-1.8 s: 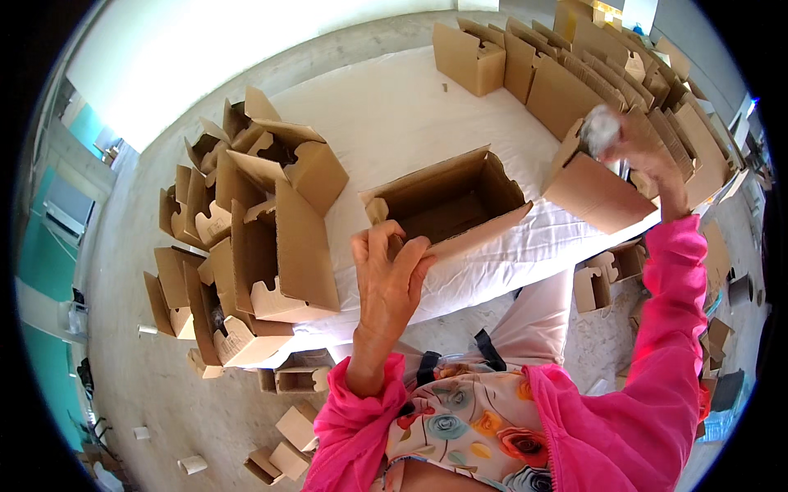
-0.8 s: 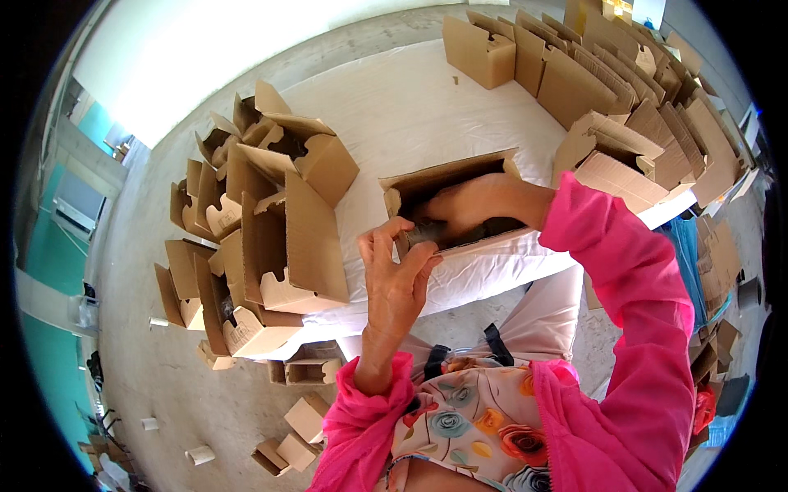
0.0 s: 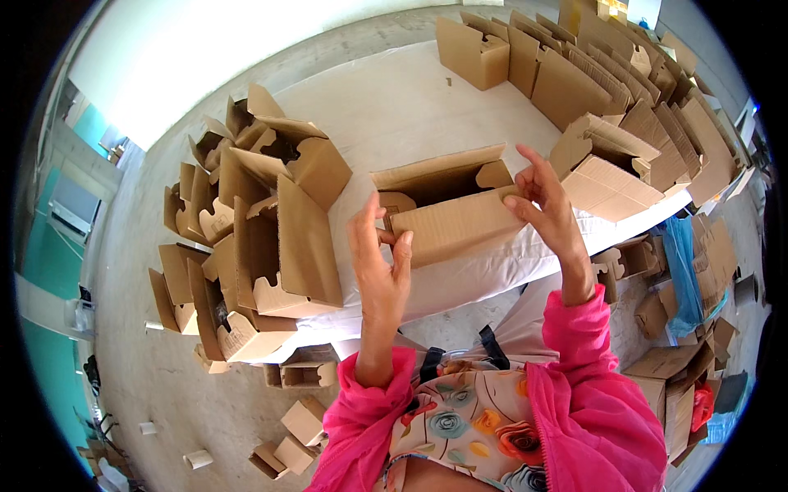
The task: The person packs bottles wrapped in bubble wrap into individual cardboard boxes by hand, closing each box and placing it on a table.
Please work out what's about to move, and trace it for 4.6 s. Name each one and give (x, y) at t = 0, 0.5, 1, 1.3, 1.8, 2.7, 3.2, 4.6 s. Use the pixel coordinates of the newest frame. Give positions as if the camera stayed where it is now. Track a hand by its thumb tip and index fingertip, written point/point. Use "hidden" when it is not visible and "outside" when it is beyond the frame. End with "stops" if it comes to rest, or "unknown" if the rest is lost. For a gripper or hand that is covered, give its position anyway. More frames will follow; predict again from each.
brown cardboard box: (446, 209) (449, 212) (447, 180) (349, 86) (294, 100) (305, 98) stops
brown cardboard box: (473, 50) (473, 50) (473, 50) (473, 50) (473, 50) (462, 51) (440, 171) (448, 194)
left hand: (406, 235)/(378, 195) (402, 230)/(404, 208) (367, 213)/(355, 198) (389, 229)/(392, 208) (399, 237)/(402, 216) (390, 231)/(398, 217) (377, 224)/(361, 201) (403, 231)/(394, 222)
right hand: (507, 202)/(517, 152) (501, 224)/(496, 190) (493, 220)/(488, 165) (376, 102)/(383, 65) (301, 106)/(318, 70) (465, 52)/(468, 47) (510, 182)/(513, 178) (608, 186)/(616, 165)

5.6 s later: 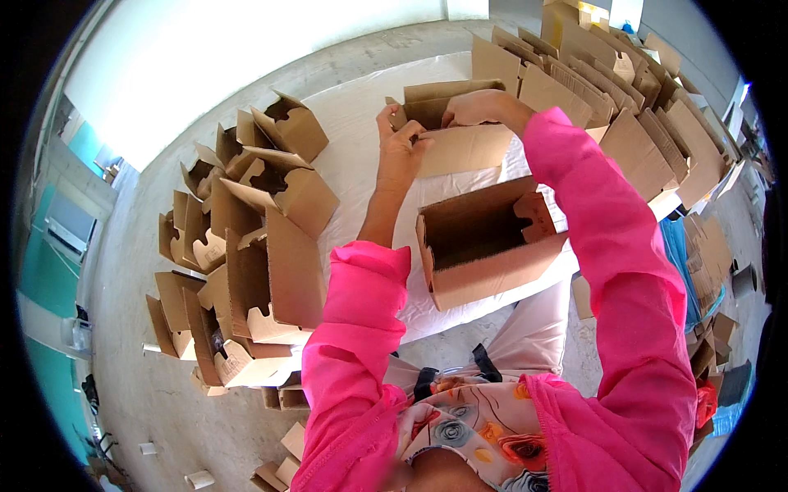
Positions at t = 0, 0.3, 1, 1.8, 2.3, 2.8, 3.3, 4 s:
brown cardboard box: (489, 242) (489, 242) (489, 242) (489, 242) (483, 261) (458, 271) (457, 267) (467, 272)
white bottle in clear wrap: hidden hidden hidden (578, 119) (466, 251) (445, 242) (424, 260) (456, 280)
left hand: (424, 139)/(421, 134) (437, 146)/(436, 137) (435, 143)/(436, 130) (450, 266)/(453, 242) (399, 266)/(412, 240) (359, 260)/(366, 247) (372, 273)/(364, 252) (383, 278)/(366, 264)
right hand: (454, 134)/(448, 127) (445, 141)/(442, 139) (445, 136)/(443, 128) (613, 131)/(610, 90) (485, 280)/(456, 221) (459, 274)/(467, 233) (433, 279)/(439, 265) (518, 314)/(537, 267)

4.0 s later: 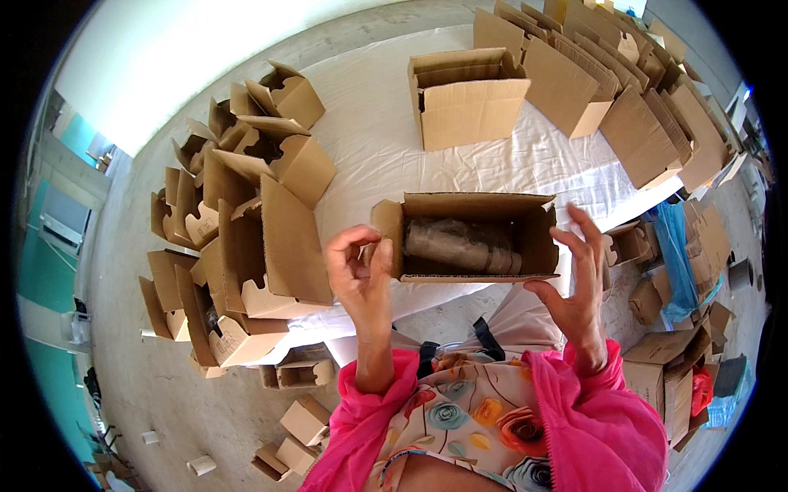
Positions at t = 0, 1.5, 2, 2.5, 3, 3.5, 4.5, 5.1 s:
brown cardboard box: (474, 237) (475, 247) (463, 238) (318, 13) (325, 81) (332, 75) stops
brown cardboard box: (468, 98) (468, 98) (468, 98) (468, 98) (468, 98) (471, 100) (461, 168) (465, 169)
left hand: (386, 244)/(368, 228) (404, 256)/(421, 252) (371, 233)/(369, 210) (381, 237)/(381, 213) (390, 242)/(393, 222) (388, 234)/(389, 209) (425, 227)/(429, 214) (431, 225)/(434, 211)
right hand: (525, 283)/(546, 234) (522, 246)/(534, 217) (516, 276)/(506, 226) (333, 30)/outside (315, 93)/(334, 68) (490, 114)/(483, 96) (573, 88)/(565, 83) (540, 68)/(537, 54)

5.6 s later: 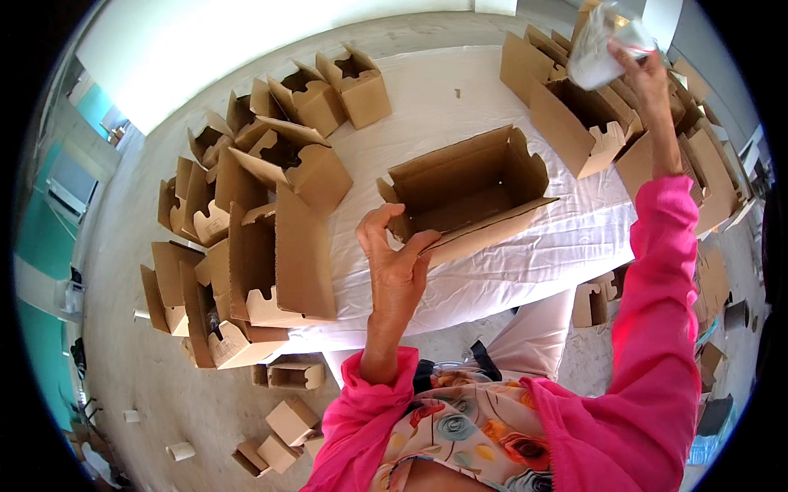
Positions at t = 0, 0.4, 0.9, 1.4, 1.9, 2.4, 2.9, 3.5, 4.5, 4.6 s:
brown cardboard box: (465, 197) (457, 217) (453, 218) (469, 216) (462, 216) (466, 219) (463, 224) (457, 219) (362, 137) (362, 137)
white bottle in clear wrap: (608, 47) (436, 210) (469, 250) (469, 250) (469, 250) hidden hidden hidden hidden hidden
left hand: (435, 246)/(436, 236) (418, 261)/(423, 253) (416, 262)/(419, 254) (425, 261)/(419, 256) (431, 254)/(423, 248) (424, 238)/(384, 197) (414, 223)/(403, 191) (376, 210)/(373, 195) (393, 238)/(400, 226) (392, 237)/(400, 226)
right hand: (609, 49)/(613, 39) (450, 220)/(433, 183) (457, 215)/(444, 187) (532, 252)/(545, 203) (511, 246)/(515, 228) (514, 224)/(535, 159) (511, 220)/(516, 189) (496, 240)/(502, 197) (583, 132)/(597, 113) (584, 134)/(596, 116)

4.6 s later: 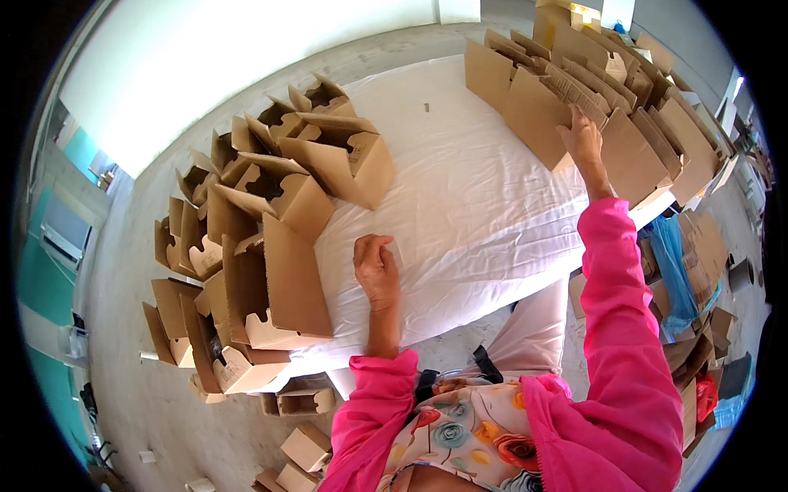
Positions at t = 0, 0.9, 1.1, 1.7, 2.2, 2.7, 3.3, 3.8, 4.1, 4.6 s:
brown cardboard box: (548, 117) (471, 213) (474, 220) stops
brown cardboard box: (635, 157) (635, 157) (635, 157) (612, 163) (585, 161) (599, 168) stops
white bottle in clear wrap: hidden hidden hidden hidden hidden (586, 142) (585, 135) (435, 236) hidden hidden
left hand: (383, 252)/(388, 240) (446, 263)/(437, 251) (440, 267)/(430, 255) (432, 270)/(422, 260) (435, 269)/(430, 258) (438, 263)/(431, 250) (438, 261)/(431, 251) (445, 266)/(439, 257) (445, 265)/(437, 258) (443, 265)/(434, 254)
right hand: (559, 127)/(569, 107) (485, 231)/(509, 224) (522, 216)/(532, 208) (629, 166)/(634, 160) (578, 159)/(579, 148) (588, 158)/(583, 144) (608, 136)/(603, 101) (441, 237)/(437, 230) (459, 223)/(448, 206) (515, 229)/(520, 203)

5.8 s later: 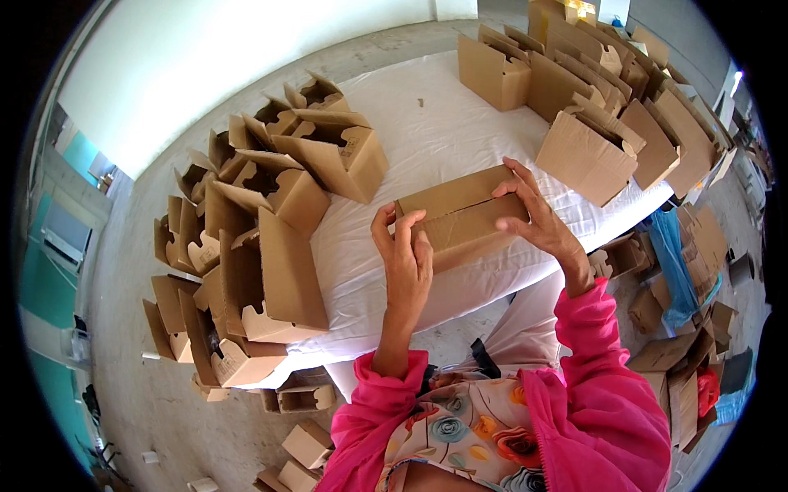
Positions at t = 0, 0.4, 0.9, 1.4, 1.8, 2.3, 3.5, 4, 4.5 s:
brown cardboard box: (459, 219) (451, 226) (355, 230) (346, 232) (372, 216) (345, 217) stops
brown cardboard box: (590, 150) (590, 150) (590, 150) (582, 134) (555, 147) (580, 160) (568, 160) (544, 145) (580, 160)
brown cardboard box: (561, 84) (561, 84) (561, 84) (561, 84) (561, 84) (561, 84) (561, 84) (569, 97) (578, 149)
left hand: (419, 236)/(421, 212) (401, 235)/(401, 217) (359, 287)/(348, 271) (351, 279)/(339, 270) (440, 271)/(422, 251) (454, 254)/(413, 230) (498, 245)/(499, 206) (495, 225)/(498, 211) (504, 217)/(507, 208)
right hand: (496, 231)/(500, 191) (497, 251)/(491, 204) (400, 219)/(377, 191) (597, 168)/(605, 132) (574, 190)/(575, 180) (541, 218)/(544, 208) (543, 230)/(542, 207) (569, 96)/(573, 85) (573, 132)/(565, 136)

